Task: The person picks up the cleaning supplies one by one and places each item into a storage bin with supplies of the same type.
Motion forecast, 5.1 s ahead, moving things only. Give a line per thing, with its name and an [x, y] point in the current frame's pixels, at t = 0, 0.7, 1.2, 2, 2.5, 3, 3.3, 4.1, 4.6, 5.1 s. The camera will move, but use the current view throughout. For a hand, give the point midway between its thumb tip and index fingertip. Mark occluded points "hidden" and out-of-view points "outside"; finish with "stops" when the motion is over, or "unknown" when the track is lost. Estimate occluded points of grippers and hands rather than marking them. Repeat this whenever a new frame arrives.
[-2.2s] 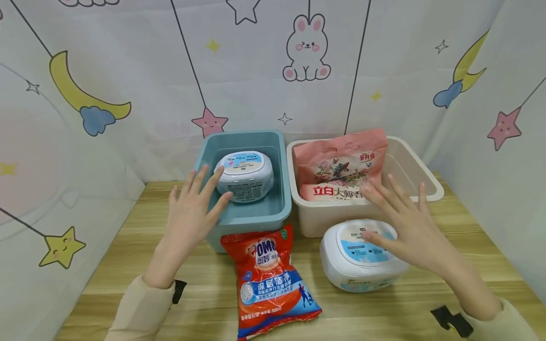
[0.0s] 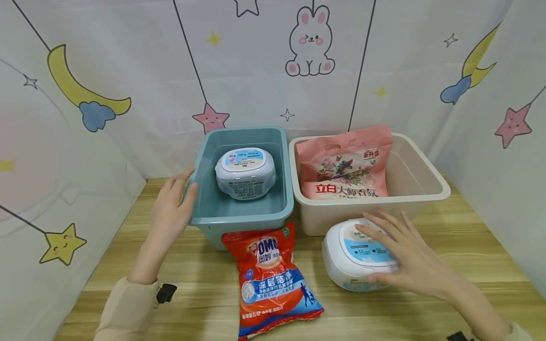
left hand: [192, 175] [184, 180] [182, 184] [185, 189] [187, 192] stops

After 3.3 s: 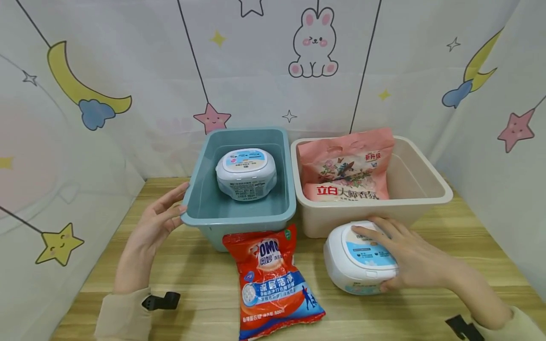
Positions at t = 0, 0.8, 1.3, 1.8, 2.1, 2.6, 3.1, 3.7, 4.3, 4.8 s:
white laundry pod tub with blue label: [366, 257] [365, 258] [364, 259] [364, 258] [363, 259] [365, 260] [366, 258] [370, 252] [372, 249] [369, 245]

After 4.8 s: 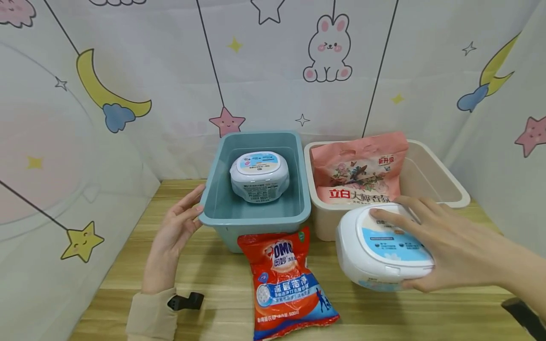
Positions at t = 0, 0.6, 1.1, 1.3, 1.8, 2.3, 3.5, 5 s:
white laundry pod tub with blue label: [386, 246] [382, 243] [369, 233] [362, 230] [341, 216] [326, 201] [287, 175] [261, 181]
right hand: [378, 248] [373, 245] [361, 235] [353, 231] [333, 216] [317, 199] [275, 168] [244, 171]

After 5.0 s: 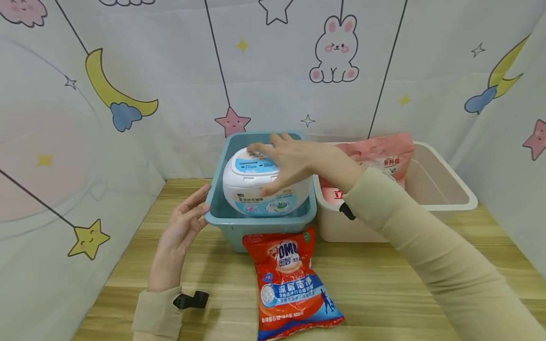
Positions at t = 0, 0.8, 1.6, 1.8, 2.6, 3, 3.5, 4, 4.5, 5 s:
white laundry pod tub with blue label: [267, 181] [267, 186] [266, 195] [266, 197] [266, 203] stops
right hand: [250, 171] [252, 178] [251, 189] [252, 192] [254, 199] [253, 201] [262, 200] [266, 200] [269, 197] [270, 193]

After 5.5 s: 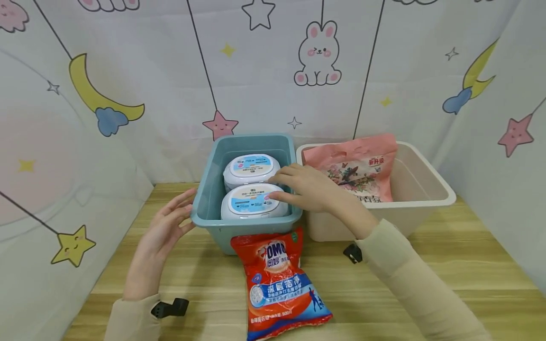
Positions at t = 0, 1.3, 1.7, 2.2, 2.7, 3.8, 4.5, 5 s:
left hand: [193, 196] [186, 199] [192, 199] [207, 203] [230, 212] [269, 241] [290, 264] [295, 280]
right hand: [266, 190] [301, 207] [313, 208] [334, 205] [352, 207] [383, 204] [403, 202] [407, 202]

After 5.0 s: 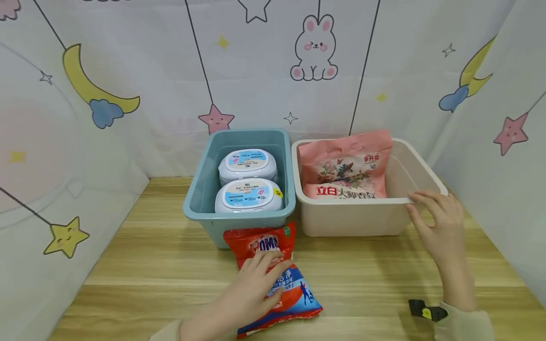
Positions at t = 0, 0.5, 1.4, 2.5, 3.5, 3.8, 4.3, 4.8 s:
red OMO detergent bag: [269, 278] [270, 280] [269, 279] [269, 281] [272, 282] [276, 284] [287, 287] [298, 287]
left hand: [286, 275] [289, 295] [285, 299] [285, 296] [287, 295] [291, 296] [300, 304] [311, 309]

